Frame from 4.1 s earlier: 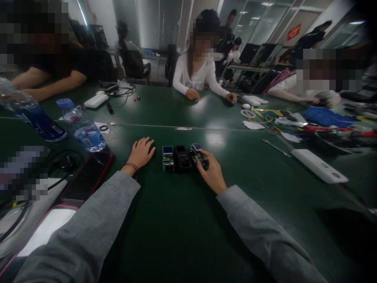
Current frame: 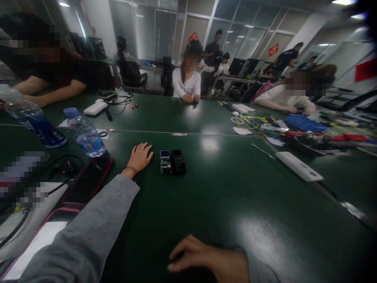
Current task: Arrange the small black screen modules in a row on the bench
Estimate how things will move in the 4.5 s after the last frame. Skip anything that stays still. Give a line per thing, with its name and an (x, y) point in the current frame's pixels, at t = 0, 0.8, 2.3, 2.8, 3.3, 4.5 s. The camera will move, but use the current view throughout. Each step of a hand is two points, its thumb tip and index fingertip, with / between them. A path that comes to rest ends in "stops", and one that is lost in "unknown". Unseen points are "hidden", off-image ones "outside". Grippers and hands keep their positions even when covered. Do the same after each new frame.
black module casing: (178, 161) (178, 161) (181, 162) (183, 160) (182, 161) (308, 205)

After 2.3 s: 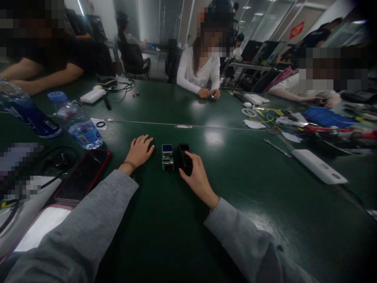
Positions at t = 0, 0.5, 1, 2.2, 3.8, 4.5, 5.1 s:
black module casing: (184, 157) (188, 155) (186, 156) (331, 212) (195, 152) (232, 160) hidden
right hand: (182, 170)/(185, 152) (185, 164)/(191, 149) (183, 167)/(187, 150) (317, 213)/(346, 205) (196, 155)/(197, 149) (230, 167)/(241, 157) unknown

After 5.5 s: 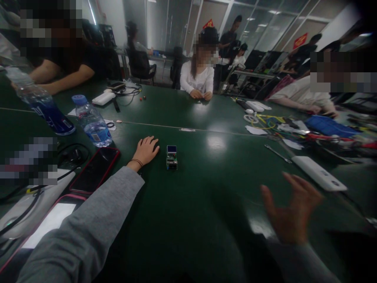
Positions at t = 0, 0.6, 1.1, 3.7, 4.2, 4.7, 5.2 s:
circuit board module with small screen: (171, 157) (174, 157) (181, 154) hidden hidden hidden (173, 199)
right hand: (247, 185)/(261, 167) (171, 167)/(172, 152) (182, 159)/(184, 149) unknown

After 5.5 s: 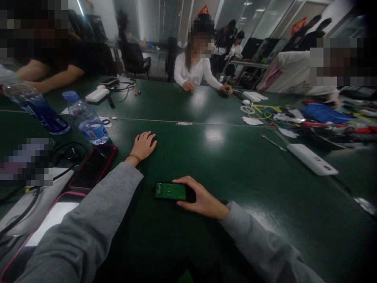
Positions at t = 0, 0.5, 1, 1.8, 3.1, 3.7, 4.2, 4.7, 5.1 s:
circuit board module with small screen: (171, 191) (190, 146) (189, 148) hidden (181, 145) stops
black module casing: (177, 193) (190, 150) (191, 146) (185, 147) (200, 137) (197, 144) stops
circuit board module with small screen: (186, 276) hidden hidden hidden hidden hidden hidden (182, 243) (199, 218)
black module casing: hidden hidden hidden hidden hidden hidden hidden (179, 240) (196, 219)
right hand: (178, 204)/(173, 182) (190, 154)/(196, 145) (191, 155)/(195, 145) (186, 157)/(183, 143) (195, 147)/(200, 134) (174, 233)/(161, 196) unknown

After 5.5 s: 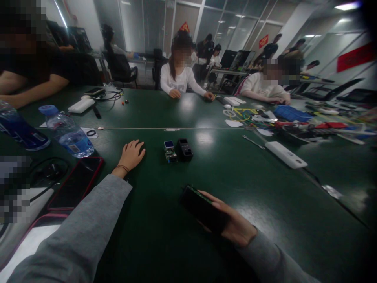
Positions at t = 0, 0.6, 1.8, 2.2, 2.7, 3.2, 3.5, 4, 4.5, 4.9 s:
circuit board module with small screen: (201, 201) hidden (201, 148) (197, 148) (201, 148) (201, 148) (201, 148) (200, 146) (192, 146) (191, 146)
black module casing: (203, 210) (202, 145) (212, 147) (215, 147) (215, 147) (215, 147) (215, 147) (215, 147) (215, 147) (211, 147)
left hand: (144, 150)/(143, 143) (144, 149)/(143, 143) (144, 149)/(143, 143) (147, 148)/(148, 142) (169, 163)/(171, 154) (164, 162)/(166, 155) (164, 163)/(166, 155) (147, 149)/(149, 139) (148, 152)/(149, 145) (148, 152)/(149, 145)
right hand: (210, 198)/(195, 190) (204, 154)/(203, 139) (212, 150)/(215, 142) (193, 154)/(192, 142) (180, 159)/(177, 146) (179, 159)/(177, 145) (179, 159)/(176, 145) (201, 149)/(204, 140) (194, 152)/(192, 142) (204, 149)/(205, 140)

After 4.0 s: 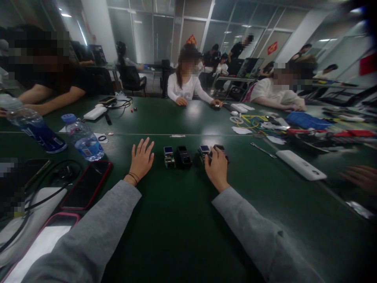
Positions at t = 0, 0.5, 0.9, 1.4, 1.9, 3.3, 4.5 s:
circuit board module with small screen: (206, 153) (197, 153) (196, 153) stops
black module casing: (221, 153) (221, 153) (217, 155) (208, 154) stops
left hand: (153, 155)/(155, 145) (154, 157)/(155, 150) (154, 157)/(155, 151) (155, 156)/(155, 149) (170, 170)/(171, 153) (156, 158)/(155, 151) (156, 158)/(156, 151)
right hand: (207, 156)/(210, 147) (199, 159)/(198, 149) (209, 156)/(211, 147) (210, 160)/(208, 150) (182, 167)/(180, 155) (184, 168)/(180, 156) (198, 163)/(196, 155)

